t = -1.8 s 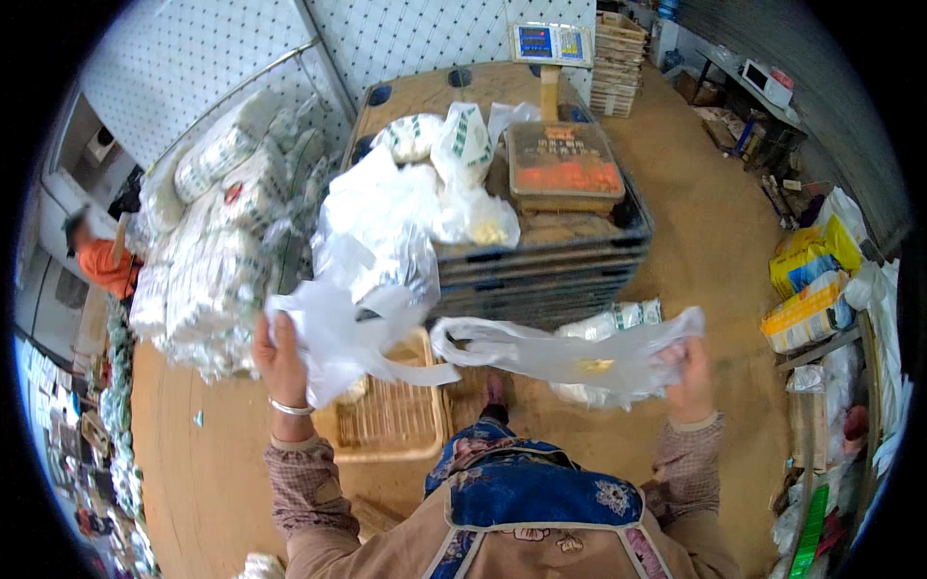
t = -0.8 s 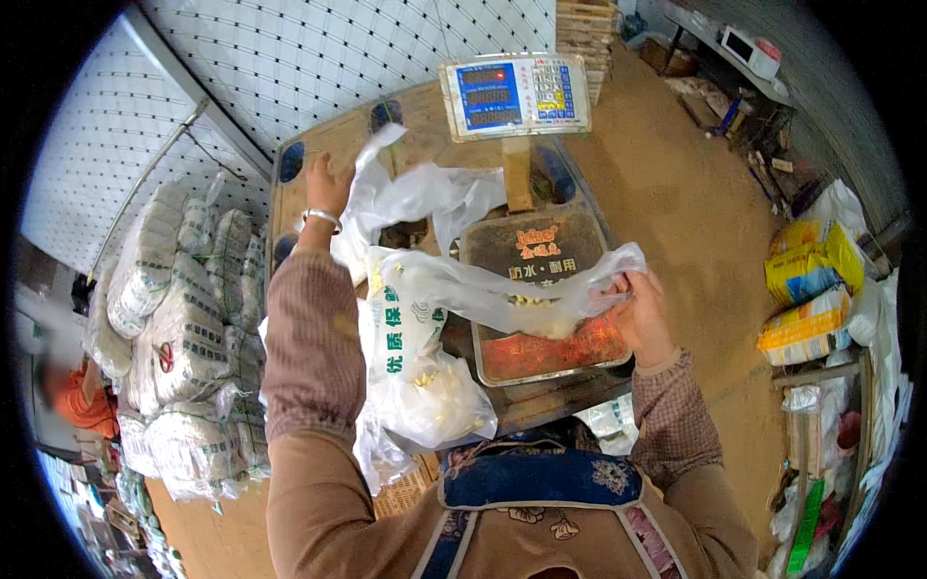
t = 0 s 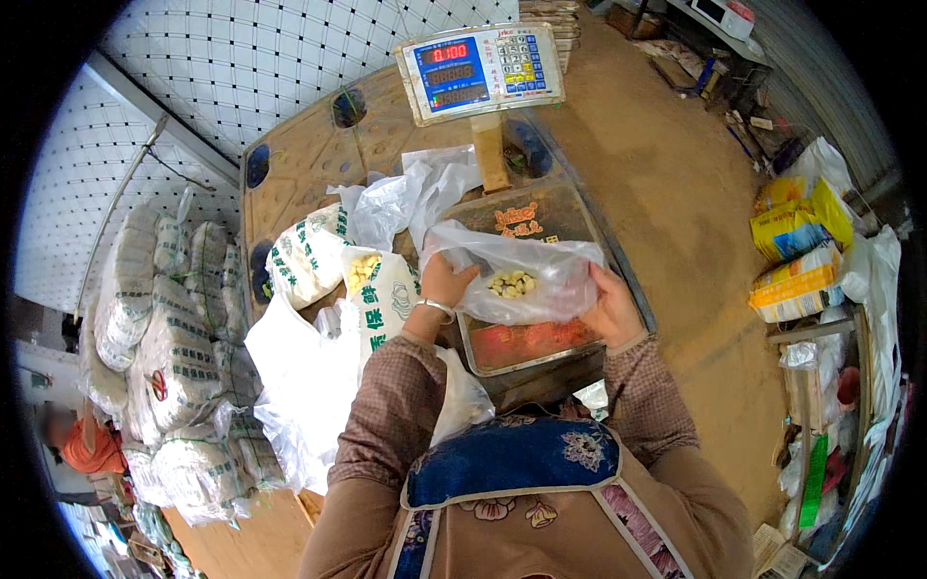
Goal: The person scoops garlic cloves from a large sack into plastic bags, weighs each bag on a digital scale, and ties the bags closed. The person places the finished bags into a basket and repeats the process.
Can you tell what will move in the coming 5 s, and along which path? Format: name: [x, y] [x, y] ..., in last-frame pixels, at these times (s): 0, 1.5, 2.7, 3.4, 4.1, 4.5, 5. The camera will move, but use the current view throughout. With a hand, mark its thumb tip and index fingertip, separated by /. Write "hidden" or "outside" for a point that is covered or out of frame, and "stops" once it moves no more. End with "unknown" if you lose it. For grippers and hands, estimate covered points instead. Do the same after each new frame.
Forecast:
clear plastic bag of garlic cloves: [514, 282] [429, 295] [429, 295] [429, 295] [429, 295] [470, 267] [484, 262]
open white garlic sack with green print: [380, 301] [380, 301] [586, 340] [593, 349] [582, 344] [582, 351] [580, 352]
left hand: [473, 269]/[452, 243] [369, 330]/[354, 309] [515, 314]/[556, 311] [518, 321]/[569, 324] [510, 311]/[557, 309] [515, 311]/[557, 308] [512, 320]/[551, 318]
right hand: [594, 266]/[575, 256] [411, 331]/[401, 295] [536, 248]/[546, 221] [561, 243]/[557, 227] [599, 229]/[609, 214] [625, 261]/[632, 241] [571, 195]/[567, 178]

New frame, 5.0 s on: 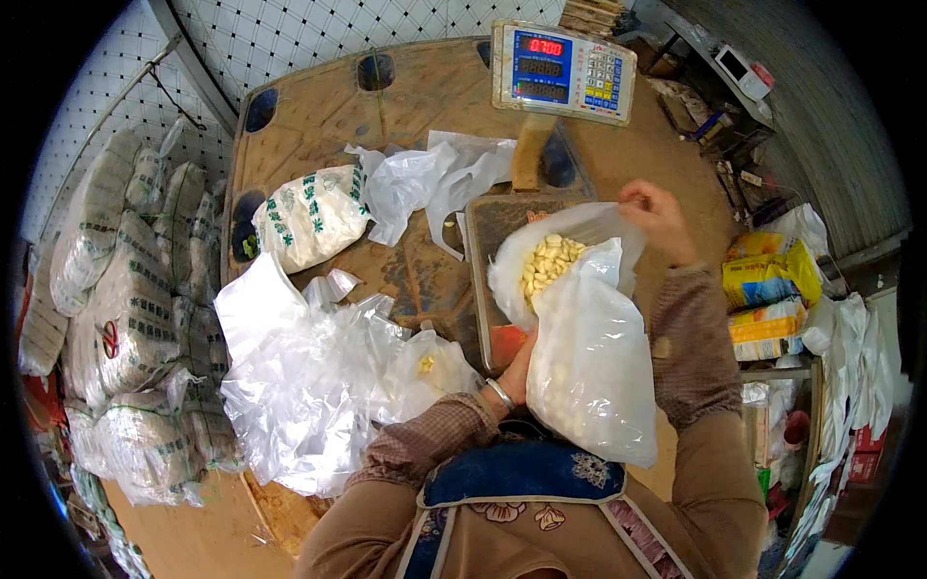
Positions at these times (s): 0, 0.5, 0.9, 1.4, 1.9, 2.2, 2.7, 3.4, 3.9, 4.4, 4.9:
clear plastic bag of garlic cloves: [547, 261] [526, 267] [535, 265] stops
open white garlic sack with green print: [591, 362] [583, 367] [598, 362] [604, 362] [608, 366] [611, 351] [613, 343] [613, 356] [615, 356] [619, 376] [569, 330]
left hand: [544, 322]/[576, 326] [543, 320]/[579, 326] [548, 317]/[581, 322] [553, 326]/[583, 335] [553, 322]/[585, 329] [549, 305]/[589, 313] [551, 303]/[588, 307] [557, 316]/[584, 320] [555, 312]/[592, 320] [573, 323]/[601, 332] [493, 283]/[502, 267]
right hand: [622, 215]/[619, 198] [524, 232]/[513, 219] [610, 243]/[613, 232] [622, 242]/[622, 231] [629, 237]/[629, 227] [617, 214]/[620, 206] [611, 204]/[614, 194] [634, 223]/[638, 211] [622, 212]/[625, 202] [676, 240]/[681, 230] [679, 222]/[701, 208]

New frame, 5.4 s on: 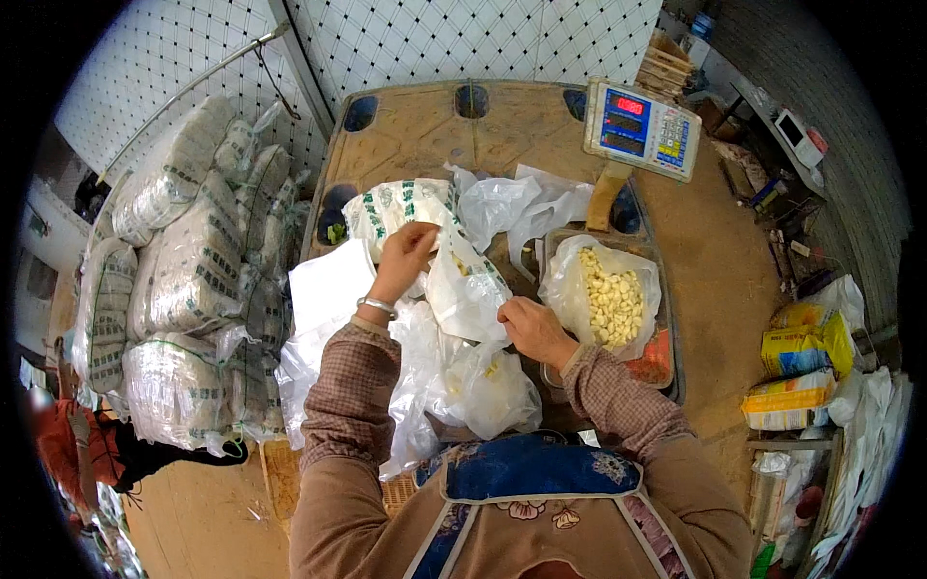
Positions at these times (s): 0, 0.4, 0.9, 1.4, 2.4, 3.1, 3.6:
clear plastic bag of garlic cloves: [605, 297] [605, 297] [605, 297] [605, 297] [594, 296] [623, 290] [652, 327]
open white garlic sack with green print: [466, 289] [466, 298] [469, 262] [478, 258] [517, 288] stops
left hand: [435, 234]/[439, 232] [436, 270]/[437, 269] [455, 289]/[439, 265] [452, 288]/[448, 263] [564, 296]/[542, 272] [557, 256]/[550, 261] [577, 268]/[578, 262]
right hand: [507, 318]/[506, 313] [447, 253]/[442, 240] [447, 291]/[449, 286] [450, 291]/[450, 285] [586, 275]/[584, 270] [679, 287]/[680, 289] [718, 300]/[717, 305]

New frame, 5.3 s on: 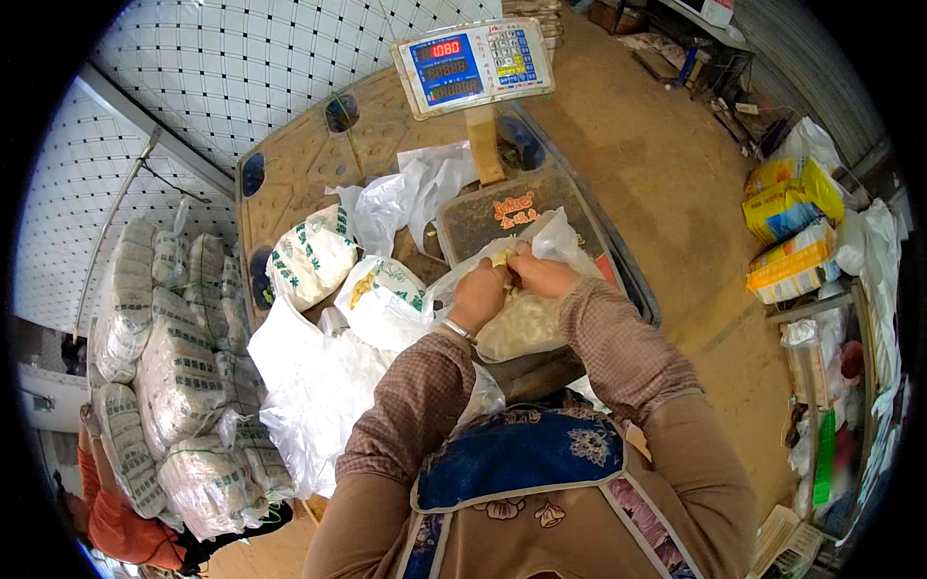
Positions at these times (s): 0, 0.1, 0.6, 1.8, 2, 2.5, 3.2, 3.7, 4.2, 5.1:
clear plastic bag of garlic cloves: [521, 316] [523, 314] [531, 306] [528, 320] [527, 314] [534, 306] [526, 299] [515, 295] [516, 313] [518, 317]
left hand: [502, 289]/[497, 277] [511, 288]/[506, 274] [533, 274]/[527, 264] [549, 275]/[550, 245] [532, 258]/[533, 239] [514, 284]/[514, 261] [483, 295]/[486, 288] [521, 290]/[509, 262] [525, 293]/[531, 317] [488, 258]/[493, 262]
right hand: [521, 281]/[518, 272] [517, 278]/[518, 271] [543, 267]/[544, 259] [544, 230]/[541, 208] [516, 256]/[507, 226] [530, 237]/[520, 237] [554, 224]/[546, 240] [523, 255]/[512, 261] [527, 184]/[529, 202] [501, 253]/[508, 252]

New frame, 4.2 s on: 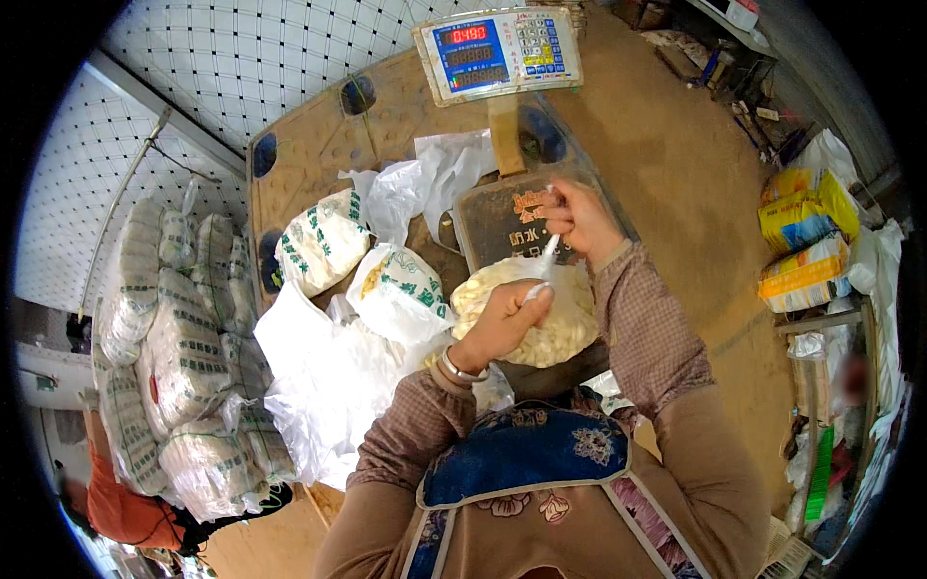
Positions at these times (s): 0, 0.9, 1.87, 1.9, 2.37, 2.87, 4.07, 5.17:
clear plastic bag of garlic cloves: [533, 313] [534, 317] [515, 313] [518, 314] [438, 488] [377, 515] hidden hidden
clear plastic bag of garlic cloves: [471, 382] [471, 382] [471, 382] [471, 382] [471, 382] [471, 382] [355, 376] [468, 279]
left hand: [544, 295]/[548, 319] [507, 255]/[511, 259] [510, 357]/[506, 352] [514, 353]/[511, 347] [398, 492]/[419, 498] [377, 526]/[382, 528] [409, 360]/[390, 333] [454, 254]/[460, 230]
right hand: [550, 180]/[552, 198] [522, 251]/[529, 250] [524, 232]/[536, 246] [526, 230]/[535, 240] [435, 314]/[445, 309] [395, 335]/[399, 329] [442, 320]/[427, 320] [469, 302]/[465, 285]

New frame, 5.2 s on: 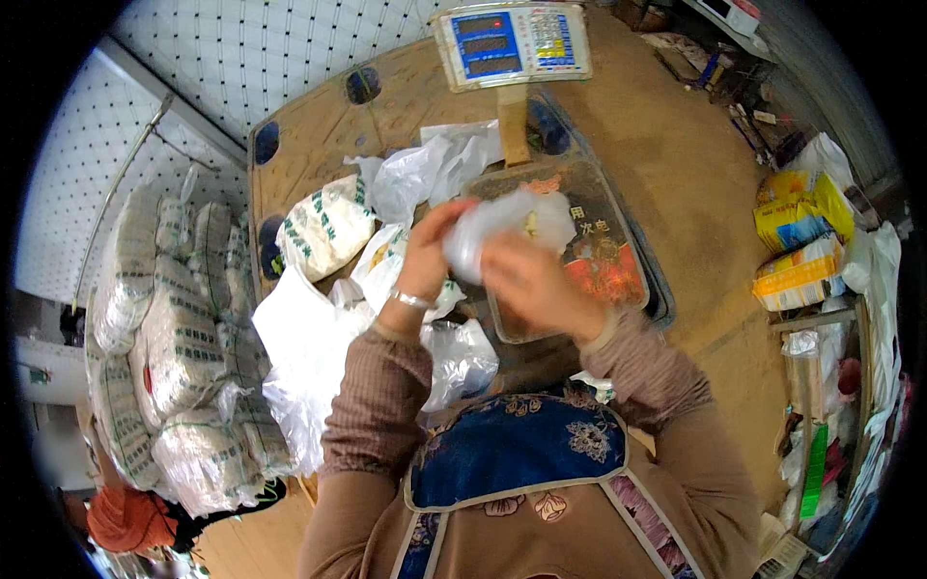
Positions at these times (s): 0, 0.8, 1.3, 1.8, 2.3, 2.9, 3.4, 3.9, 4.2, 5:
open white garlic sack with green print: [385, 269] [385, 269] [385, 269] [385, 269] [385, 269] [375, 274] [505, 264] [588, 263] [594, 263] [643, 244]
clear plastic bag of garlic cloves: [511, 229] [533, 240] [564, 213] [570, 246] [559, 235] [480, 248] stops
left hand: [466, 234]/[472, 210] [503, 271]/[488, 248] [483, 222]/[480, 184] [468, 225]/[464, 206] [568, 312]/[565, 291] [337, 366]/[336, 358] [399, 236]/[466, 231] [521, 284]/[566, 282] [519, 281]/[557, 274] [576, 268]/[612, 259]
right hand: [485, 277]/[481, 260] [569, 225]/[579, 190] [633, 176]/[623, 168] [645, 231]/[639, 229] [559, 211]/[562, 185] [356, 253]/[366, 242] [451, 4]/outside [592, 134]/[585, 136] [587, 155]/[584, 162] [590, 165]/[589, 169]

